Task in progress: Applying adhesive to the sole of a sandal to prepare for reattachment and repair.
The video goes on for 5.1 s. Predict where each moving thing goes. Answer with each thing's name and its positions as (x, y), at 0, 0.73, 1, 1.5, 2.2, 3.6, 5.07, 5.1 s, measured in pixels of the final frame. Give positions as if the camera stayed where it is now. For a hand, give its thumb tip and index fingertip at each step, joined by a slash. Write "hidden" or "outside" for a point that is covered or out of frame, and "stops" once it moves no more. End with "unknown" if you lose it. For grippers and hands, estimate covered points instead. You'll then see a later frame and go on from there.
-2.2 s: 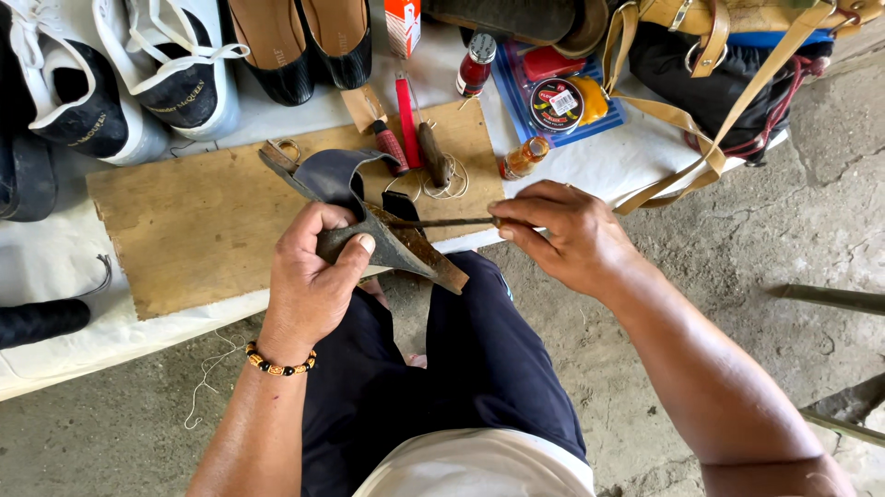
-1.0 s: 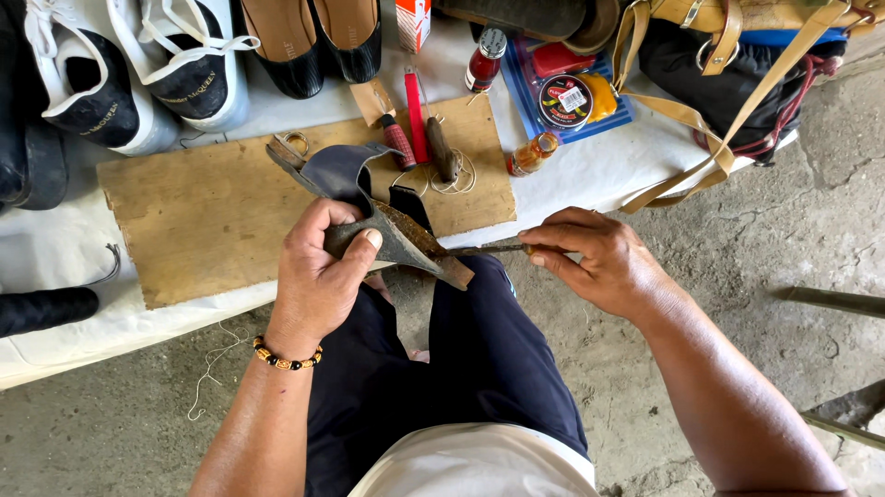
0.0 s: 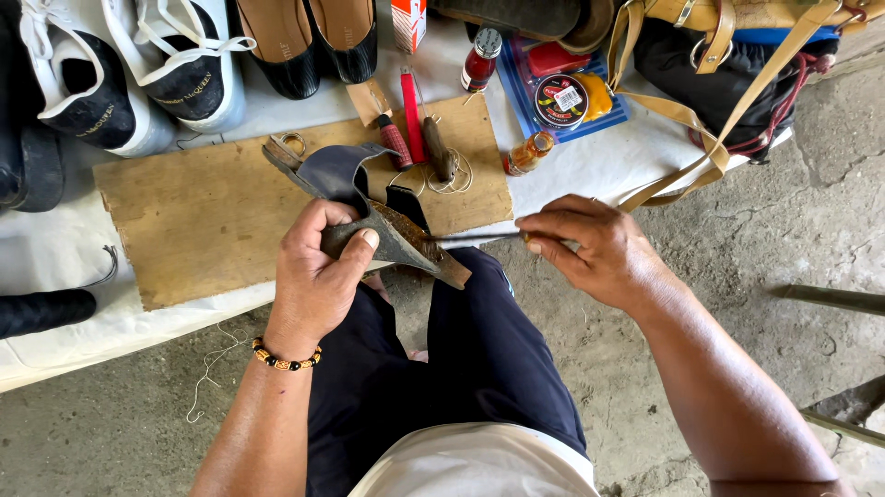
yellow-handled screwdriver: (512, 235) (476, 289) (475, 303) (474, 304) (463, 286) hidden (509, 273) (508, 276)
right hand: (531, 236)/(516, 222) (502, 308)/(484, 282) (491, 327)/(477, 297) (482, 328)/(474, 292) (478, 315)/(463, 283) (604, 150)/(583, 144) (542, 294)/(531, 260) (539, 295)/(530, 262)

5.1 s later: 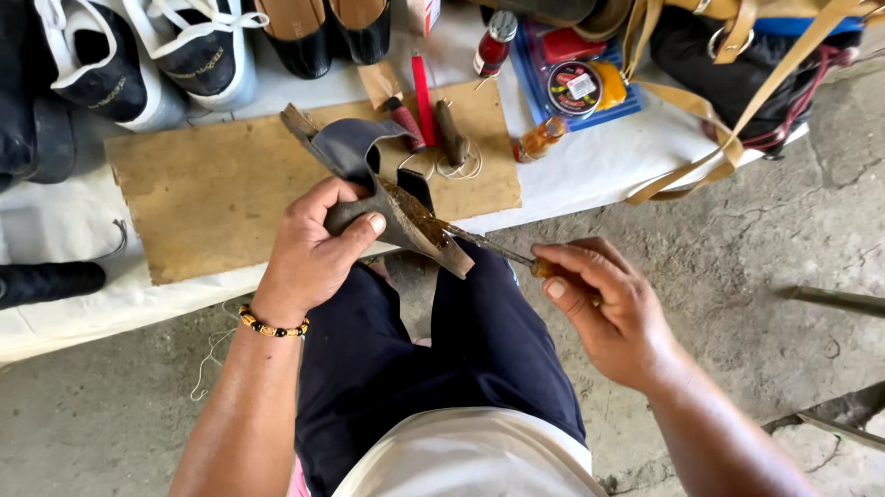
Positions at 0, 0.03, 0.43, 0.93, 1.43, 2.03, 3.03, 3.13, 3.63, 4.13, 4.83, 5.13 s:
dark gray strapped sandal: (376, 191) (376, 191) (374, 192) (375, 192) (375, 192) (374, 190) (373, 192) (373, 191) (372, 192) (370, 192) (363, 197) (361, 202)
yellow-handled screwdriver: (519, 258) (517, 261) (498, 295) (487, 297) (481, 288) (473, 292) (458, 281) (452, 274) (446, 262) (444, 263) (433, 271) (439, 275)
left hand: (378, 219)/(363, 222) (377, 219)/(366, 218) (374, 221)/(361, 223) (377, 220)/(361, 224) (380, 218)/(366, 220) (376, 220)/(364, 222) (379, 219)/(365, 223) (379, 220)/(366, 224) (378, 220)/(364, 224) (377, 222)/(363, 228) (369, 235)/(355, 242) (367, 235)/(355, 239)
right hand: (551, 279)/(541, 245) (547, 281)/(539, 248) (519, 321)/(510, 289) (503, 326)/(496, 293) (493, 318)/(485, 284) (487, 329)/(480, 290) (469, 309)/(461, 276) (465, 306)/(458, 272) (465, 291)/(451, 259) (460, 292)/(446, 259) (449, 303)/(436, 264) (456, 304)/(443, 266)

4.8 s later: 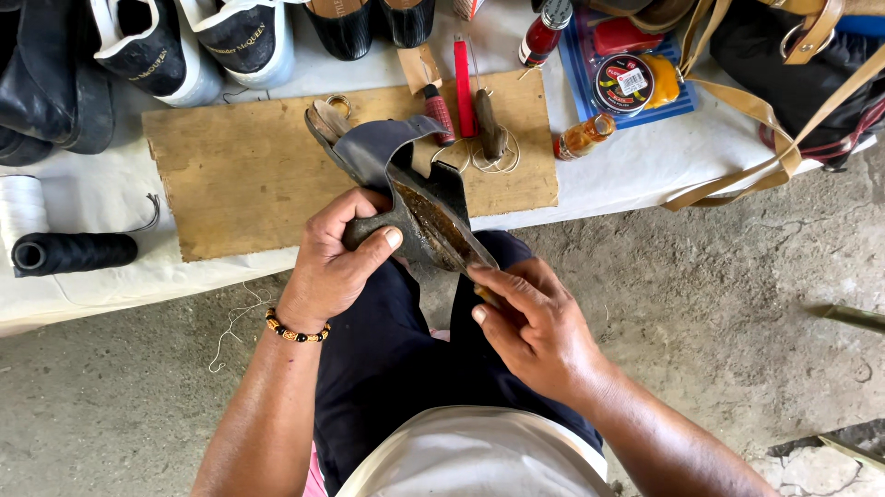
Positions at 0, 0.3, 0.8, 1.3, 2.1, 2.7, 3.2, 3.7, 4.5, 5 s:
dark gray strapped sandal: (397, 189) (394, 194) (398, 193) (394, 191) (403, 183) (403, 184) (365, 171) (334, 156) (354, 186) (354, 187)
yellow-handled screwdriver: (465, 271) (471, 275) (478, 227) (457, 208) (463, 196) (502, 294) (638, 184) (693, 142) (646, 123) (657, 174)
left hand: (400, 229)/(386, 235) (399, 229)/(386, 232) (403, 229)/(390, 230) (390, 235)/(368, 242) (394, 223)/(377, 226) (388, 220)/(377, 223) (351, 212)/(343, 202) (326, 229)/(312, 230) (370, 246)/(369, 259) (386, 247)/(384, 258)
right hand: (479, 305)/(469, 264) (486, 306)/(475, 266) (498, 241)/(485, 220) (483, 220)/(471, 204) (489, 212)/(476, 195) (525, 318)/(511, 297) (659, 215)/(664, 179) (727, 157)/(718, 140) (690, 110)/(691, 125) (695, 181)/(686, 171)

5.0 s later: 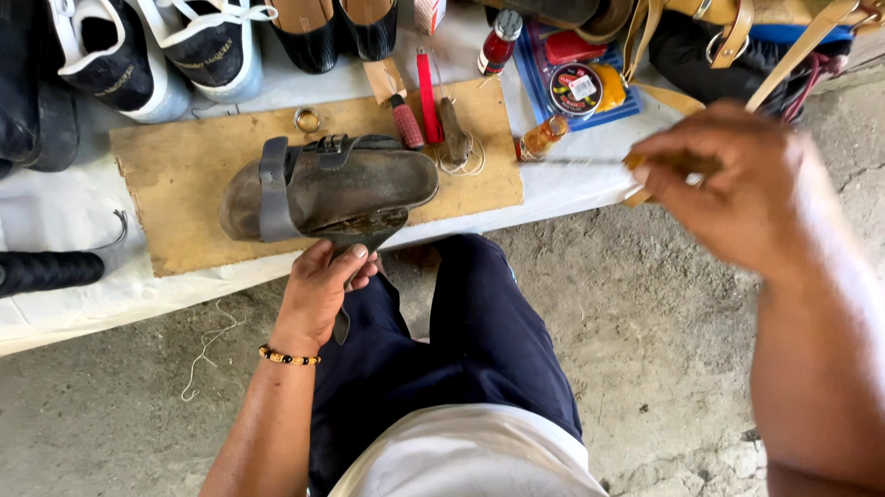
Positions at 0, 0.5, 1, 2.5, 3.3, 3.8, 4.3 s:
yellow-handled screwdriver: (611, 163) (456, 249) (455, 244) (405, 228) (382, 237) (360, 240) (386, 243)
left hand: (364, 247)/(361, 258) (373, 249)/(374, 253) (374, 247)/(372, 249) (375, 250)/(378, 251) (378, 246)/(381, 247) (375, 246)/(381, 250) (378, 246)/(377, 257)
right hand: (645, 168)/(636, 159) (479, 257)/(470, 238) (478, 262)/(469, 241) (419, 235)/(410, 221) (404, 261)/(390, 233) (398, 253)/(375, 244) (414, 272)/(397, 251)

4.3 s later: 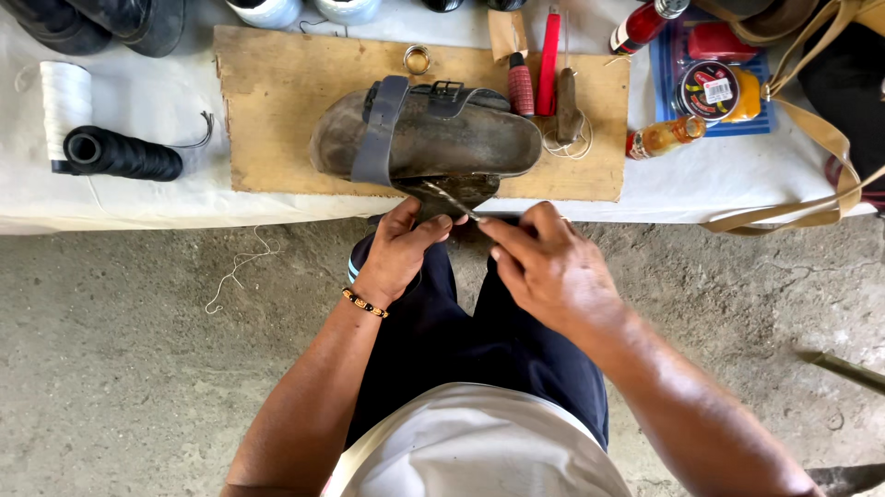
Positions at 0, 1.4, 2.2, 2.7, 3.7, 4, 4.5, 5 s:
yellow-handled screwdriver: (473, 215) (551, 213) (577, 208) (532, 202) (806, 136) (717, 124) (743, 138) (809, 154)
left hand: (453, 215)/(447, 226) (445, 218)/(424, 219) (452, 212)/(432, 215) (443, 218)/(425, 202) (443, 218)/(432, 226) (444, 219)/(438, 221) (443, 221)/(423, 231) (441, 222)/(433, 231)
right hand: (495, 251)/(483, 226) (573, 237)/(558, 215) (599, 224)/(583, 201) (560, 223)/(546, 206) (841, 143)/(839, 117) (765, 136)/(756, 145) (785, 146)/(775, 156) (841, 171)/(833, 144)

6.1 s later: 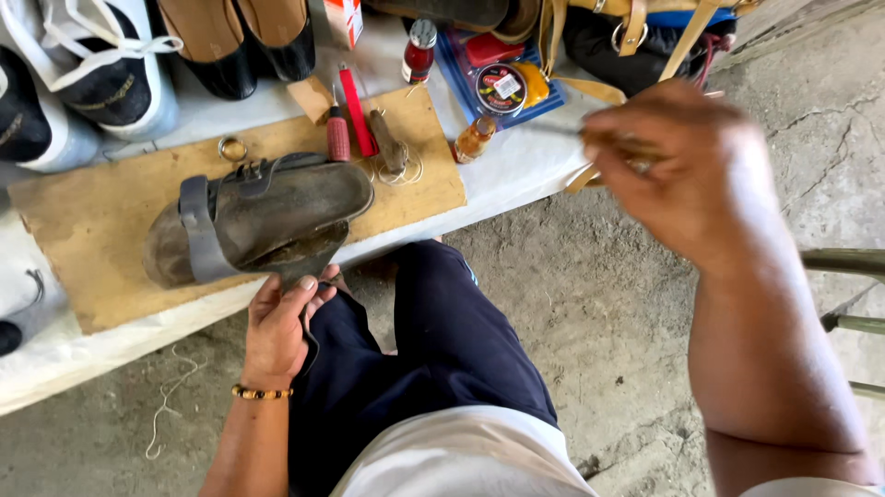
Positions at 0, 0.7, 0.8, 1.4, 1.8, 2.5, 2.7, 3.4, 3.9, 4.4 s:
yellow-handled screwdriver: (581, 134) (384, 208) (367, 211) (353, 224) (349, 248) (395, 250) (385, 256) (306, 247) (366, 225) (332, 259)
left hand: (311, 280)/(280, 306) (311, 275)/(297, 298) (310, 275)/(288, 299) (311, 278)/(295, 292) (312, 273)/(303, 291) (306, 273)/(301, 285) (304, 274)/(297, 287) (302, 275)/(292, 294) (311, 277)/(317, 275) (314, 278)/(319, 276)
right hand: (588, 143)/(586, 121) (410, 220)/(404, 196) (392, 220)/(384, 197) (375, 231)/(367, 209) (371, 251)/(359, 235) (426, 260)/(404, 253) (413, 265)/(393, 258) (330, 251)/(307, 245) (395, 231)/(372, 221) (359, 270)/(337, 257)

